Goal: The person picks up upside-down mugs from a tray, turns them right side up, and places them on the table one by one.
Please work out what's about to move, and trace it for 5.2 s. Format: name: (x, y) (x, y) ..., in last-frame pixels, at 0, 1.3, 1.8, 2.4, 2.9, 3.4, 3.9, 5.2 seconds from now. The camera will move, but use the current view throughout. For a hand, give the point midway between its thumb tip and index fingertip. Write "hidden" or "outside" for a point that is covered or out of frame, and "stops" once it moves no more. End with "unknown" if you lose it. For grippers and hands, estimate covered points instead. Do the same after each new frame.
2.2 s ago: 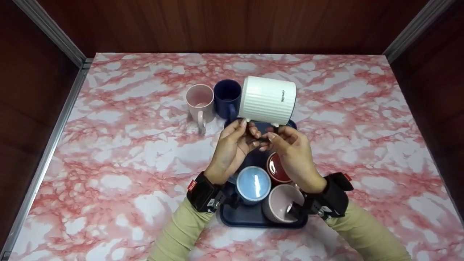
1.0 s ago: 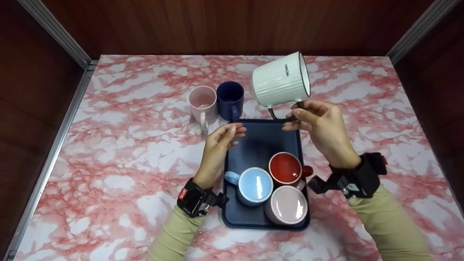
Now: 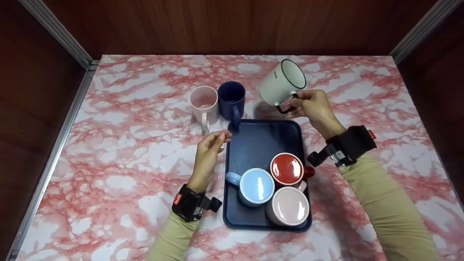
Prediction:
pale green ribbed mug with black handle: (281, 83) (263, 97) (259, 98) stops
left hand: (230, 132) (227, 138) (228, 139) (229, 139) (229, 138) (235, 138) (245, 140) (261, 155)
right hand: (293, 98) (275, 107) (271, 112) (268, 116) (268, 119) (276, 119) (291, 123) (309, 170)

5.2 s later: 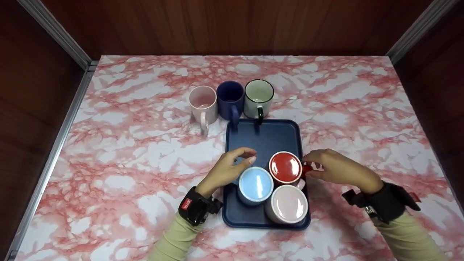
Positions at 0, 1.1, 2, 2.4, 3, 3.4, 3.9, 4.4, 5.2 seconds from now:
red mug with white inside: (285, 168) (286, 168) (284, 154) (285, 147) (291, 133) (292, 125) (292, 120) (291, 119) (289, 117)
left hand: (259, 154) (248, 149) (247, 148) (248, 148) (264, 149) (277, 149) (283, 140) (285, 139) (287, 138)
right hand: (307, 168) (306, 169) (305, 162) (306, 158) (306, 151) (303, 146) (301, 141) (299, 143) (294, 144)

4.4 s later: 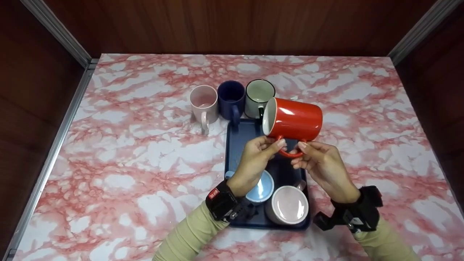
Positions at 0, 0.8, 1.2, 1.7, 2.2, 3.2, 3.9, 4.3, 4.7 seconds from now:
red mug with white inside: (293, 120) (291, 117) (290, 110) (289, 106) (292, 100) (294, 97) (289, 98) stops
left hand: (287, 140) (289, 139) (287, 130) (290, 122) (296, 113) (302, 108) (299, 109) stops
right hand: (300, 144) (296, 144) (292, 141) (302, 142) (308, 150) (324, 150) (320, 152) stops

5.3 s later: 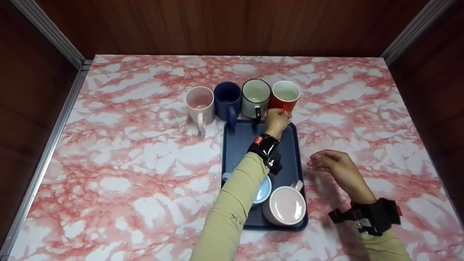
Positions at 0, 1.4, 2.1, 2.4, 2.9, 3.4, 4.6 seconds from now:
left hand: (293, 113) (296, 108) (297, 111) (291, 119) (276, 134) (260, 143) (244, 151)
right hand: (316, 155) (314, 155) (313, 157) (311, 159) (311, 169) (303, 183) (307, 192)

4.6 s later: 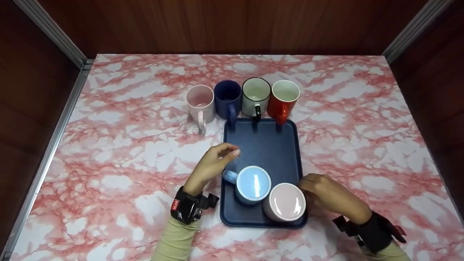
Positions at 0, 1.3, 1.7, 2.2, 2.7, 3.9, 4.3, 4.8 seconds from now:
pale pink mug: (285, 202) (297, 169) (294, 150) (300, 138) (299, 130) (302, 125) (310, 126) (323, 124)
left hand: (244, 149) (248, 149) (251, 149) (266, 157) (290, 153) (298, 143) (307, 141) (319, 135)
right hand: (306, 189) (321, 180) (311, 171) (308, 163) (307, 156) (295, 155) (301, 156) (326, 154)

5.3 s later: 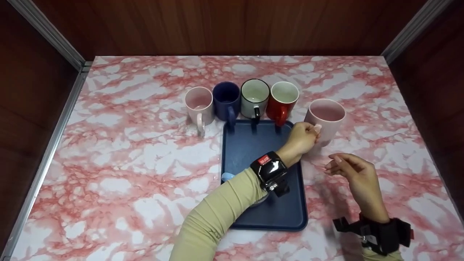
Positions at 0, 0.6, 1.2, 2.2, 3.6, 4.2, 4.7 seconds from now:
pale pink mug: (323, 120) (316, 119) (316, 111) (311, 102) stops
left hand: (323, 129) (321, 130) (322, 122) (314, 116) (320, 128) (317, 131) (290, 138)
right hand: (336, 154) (334, 157) (333, 158) (330, 158) (324, 159) (314, 161) (309, 162)

